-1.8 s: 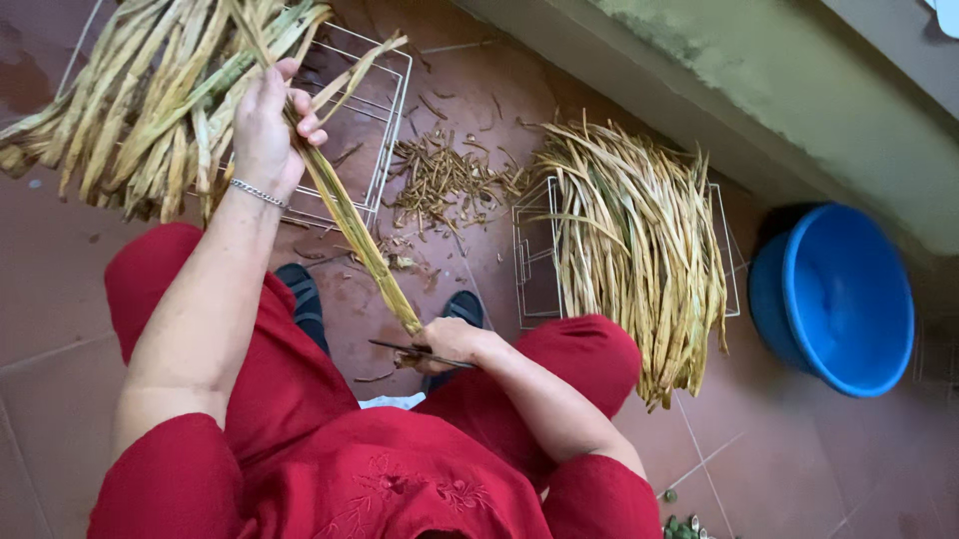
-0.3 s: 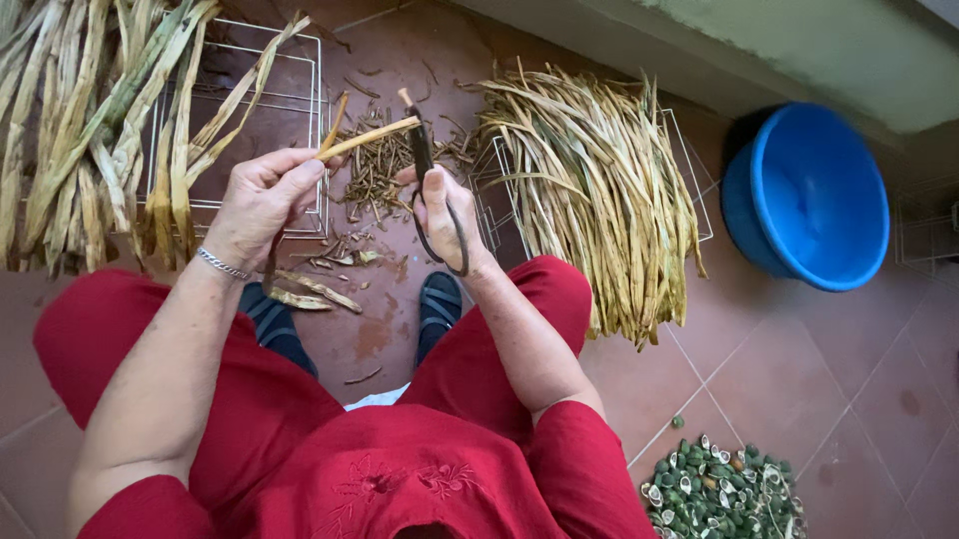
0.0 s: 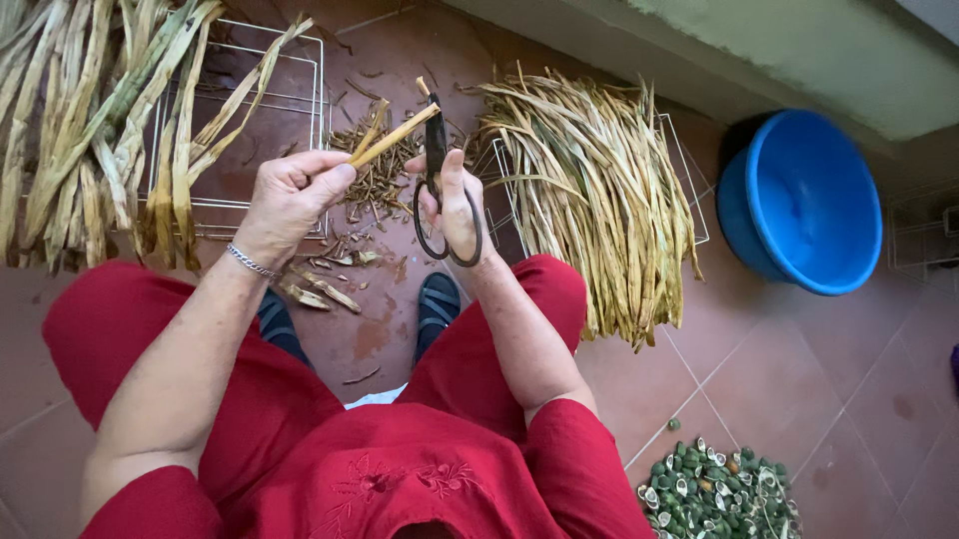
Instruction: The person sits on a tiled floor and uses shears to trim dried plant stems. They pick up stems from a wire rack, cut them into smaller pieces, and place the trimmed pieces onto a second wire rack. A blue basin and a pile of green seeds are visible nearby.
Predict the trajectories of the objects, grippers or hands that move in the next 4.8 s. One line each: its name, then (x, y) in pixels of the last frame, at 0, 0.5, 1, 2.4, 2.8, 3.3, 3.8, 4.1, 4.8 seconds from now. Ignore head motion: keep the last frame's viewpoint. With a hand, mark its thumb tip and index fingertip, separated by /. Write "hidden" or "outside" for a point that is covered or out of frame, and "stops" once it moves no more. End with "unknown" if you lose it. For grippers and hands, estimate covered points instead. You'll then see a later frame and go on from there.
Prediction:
dark metal shears: (437, 168) (434, 179) (463, 163) (710, 165) (712, 218) (701, 268) (792, 278) (724, 234) (374, 155)
small bunch of dried stems: (330, 172) (315, 172) (314, 159) (550, 60) hidden hidden hidden hidden hidden
left hand: (346, 173)/(354, 162) (321, 171)/(327, 158) (318, 164)/(332, 141) outside (417, 134)/(423, 111) (282, 144)/(280, 133) unknown
right hand: (459, 157)/(411, 169) (438, 182)/(410, 164) (438, 161)/(431, 158) (692, 152)/(705, 142) (707, 211)/(720, 207) (716, 226)/(711, 243) (787, 244)/(791, 252) (704, 230)/(707, 207) (368, 142)/(353, 144)

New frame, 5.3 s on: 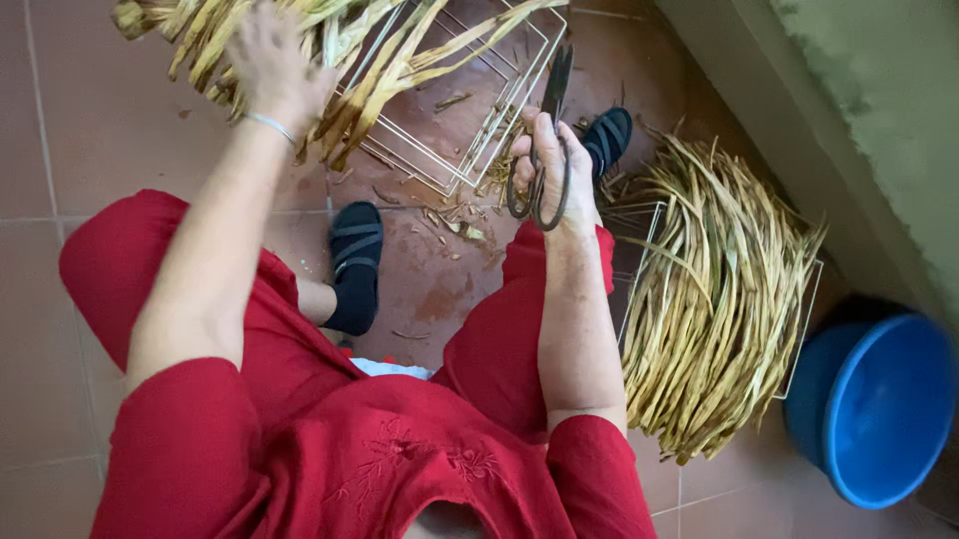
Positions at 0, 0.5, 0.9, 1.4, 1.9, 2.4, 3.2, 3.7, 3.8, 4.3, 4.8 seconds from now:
dark metal shears: (545, 135) (526, 107) (524, 104) (493, 135) (471, 162) (503, 149) (453, 173) (459, 177) (458, 175) (493, 158) (461, 230)
long tan dried stem: hidden (345, 31) (358, 53) (380, 84) (412, 85) (438, 112) (417, 97) (413, 99) (413, 96) (441, 153) (411, 118)
left hand: (340, 64)/outside (327, 81)/(313, 70) (355, 111)/(334, 84) (382, 107)/(382, 103) (400, 116)/(387, 73) (441, 139)/(446, 122) (420, 127)/(429, 125) (430, 143)/(435, 146) (431, 142)/(435, 145) (445, 174)/(449, 141) (387, 89)/(401, 98)
right hand: (546, 121)/(530, 118) (514, 100)/(507, 97) (507, 95)/(505, 93) (472, 128)/(472, 126) (441, 185)/(453, 148) (482, 152)/(477, 133) (437, 181)/(454, 159) (439, 178)/(456, 156) (441, 175)/(456, 163) (454, 161)/(465, 147) (434, 267)/(427, 246)

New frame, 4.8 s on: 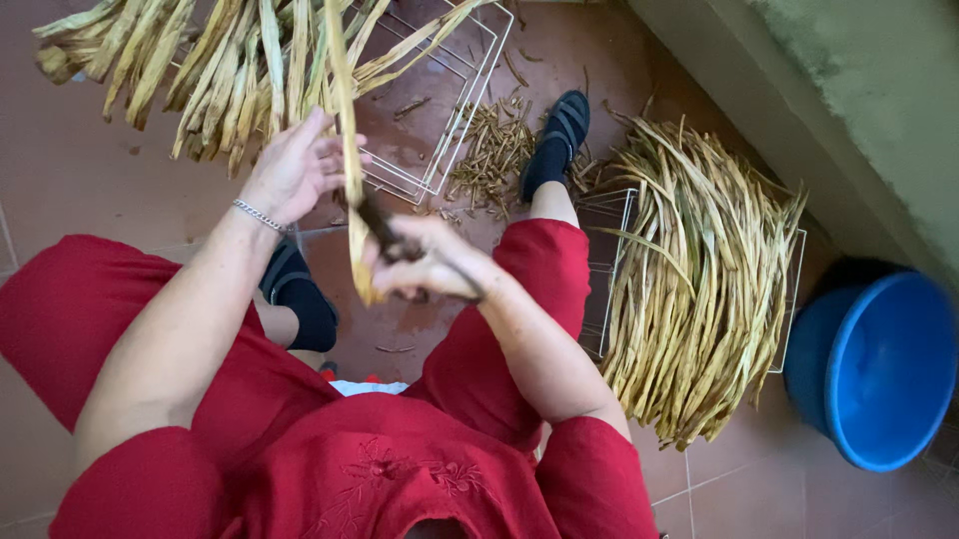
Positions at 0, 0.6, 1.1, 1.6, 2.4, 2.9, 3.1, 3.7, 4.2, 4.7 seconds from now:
dark metal shears: (405, 247) (409, 346) (421, 241) (446, 210) (454, 206) (433, 195) (440, 196) (437, 191) (414, 226) (411, 234)
long tan dried stem: (348, 135) (275, 155) (281, 192) (331, 214) (191, 279) (181, 284) stops
pale yellow-green dried stem: hidden hidden hidden hidden hidden hidden hidden (360, 118) (338, 111) (326, 110)
left hand: (318, 108)/(337, 115) outside/(183, 3) (313, 102)/(330, 88) (383, 177)/(392, 163) (13, 117)/(33, 114) (289, 184)/(292, 183) (334, 185)/(336, 167) (368, 205)/(377, 172) (358, 181)/(360, 169) (362, 186)/(359, 182)
right hand: (380, 288)/(372, 266) (420, 357)/(417, 344) (395, 243)/(385, 229) (443, 200)/(420, 196) (455, 188)/(429, 204) (433, 175)/(407, 192) (437, 177)/(414, 193) (406, 195)/(409, 183) (392, 229)/(391, 185) (392, 231)/(399, 217)

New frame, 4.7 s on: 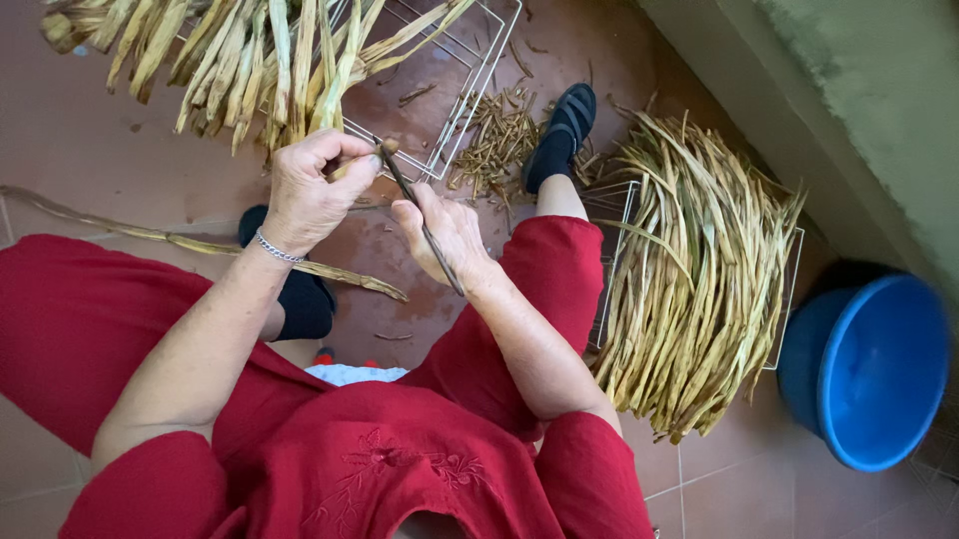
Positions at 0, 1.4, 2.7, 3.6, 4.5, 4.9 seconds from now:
dark metal shears: (418, 213) (431, 218) (410, 208) (440, 191) stops
pale yellow-green dried stem: (339, 82) (366, 126) (337, 154) (358, 177) (222, 253) (257, 249)
left hand: (372, 161)/(369, 156) (337, 126)/(336, 123) (331, 107)/(332, 115) (342, 152)/(361, 135) outside (352, 172)/(352, 159)
right hand: (400, 209)/(406, 195) (404, 247)/(398, 222) (415, 183)/(376, 201) (451, 171)/(414, 186) (455, 162)/(420, 190) (440, 166)/(418, 188)

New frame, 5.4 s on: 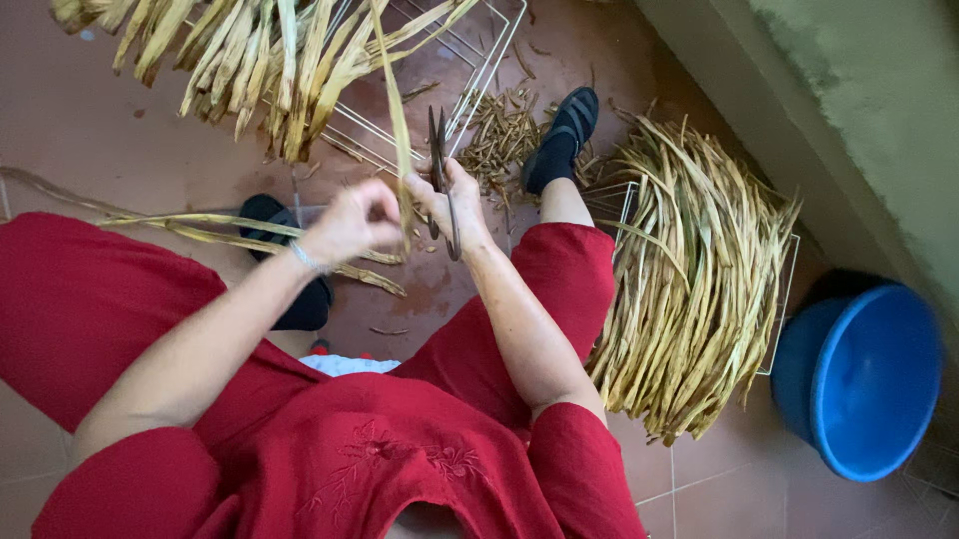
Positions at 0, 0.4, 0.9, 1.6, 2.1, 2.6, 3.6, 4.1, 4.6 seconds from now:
dark metal shears: (441, 177) (428, 205) (371, 320) (438, 193) (460, 175) (471, 181) (398, 318) (438, 194) (450, 184)
yellow-brown dried stem: (397, 112) (371, 120) (321, 130) (360, 192) (392, 171) (450, 171) (334, 127) (341, 142) (394, 148)
left hand: (406, 233)/(399, 218) (375, 185)/(385, 183) (321, 13)/(338, 23) (395, 143)/(399, 149) (407, 151)/(419, 144) (380, 152)/(398, 172) outside (366, 94)/(373, 89) (404, 133)/(399, 124)
right hand: (407, 178)/(418, 169) (397, 219)/(398, 192) (382, 330)/(370, 317) (431, 181)/(416, 187) (415, 192)/(429, 169) (448, 176)/(448, 164) (404, 343)/(404, 332) (418, 204)/(414, 177) (439, 182)/(433, 162)

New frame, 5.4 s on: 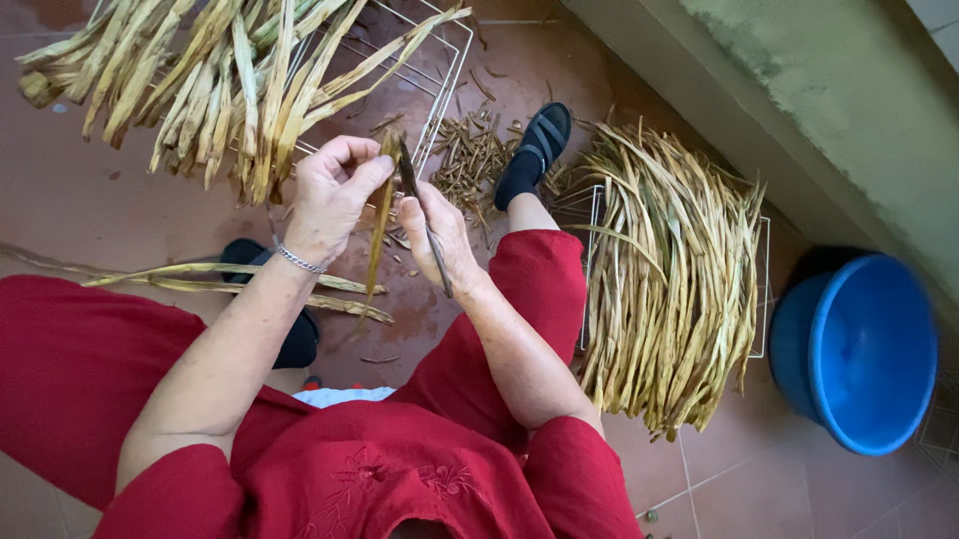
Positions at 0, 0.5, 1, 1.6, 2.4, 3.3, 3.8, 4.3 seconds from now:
dark metal shears: (420, 207) (418, 207) (419, 215) (413, 215) (482, 186) (479, 191) (492, 184) (492, 182)
long tan dried stem: (187, 284) (187, 284) (187, 284) (187, 284) (187, 284) (187, 284) (328, 233) (466, 280)
pale yellow-green dried stem: (232, 268) (232, 268) (232, 268) (232, 268) (232, 268) (232, 268) (332, 216) (414, 240)
yellow-brown dried stem: (385, 172) (384, 177) (387, 177) (386, 182) (19, 183) (219, 265) (337, 206) (402, 221)
left hand: (385, 160)/(385, 151) (388, 163)/(394, 162) (389, 168)/(389, 165) (388, 171)/(390, 173) (83, 160)/(70, 138) (331, 284)/(341, 258) (374, 204)/(362, 187) (424, 228)/(419, 200)
right hand: (403, 202)/(399, 177) (408, 206)/(403, 198) (403, 212)/(406, 194) (400, 214)/(404, 193) (459, 169)/(457, 174) (450, 190)/(456, 182) (451, 184)/(468, 169) (463, 176)/(466, 154)

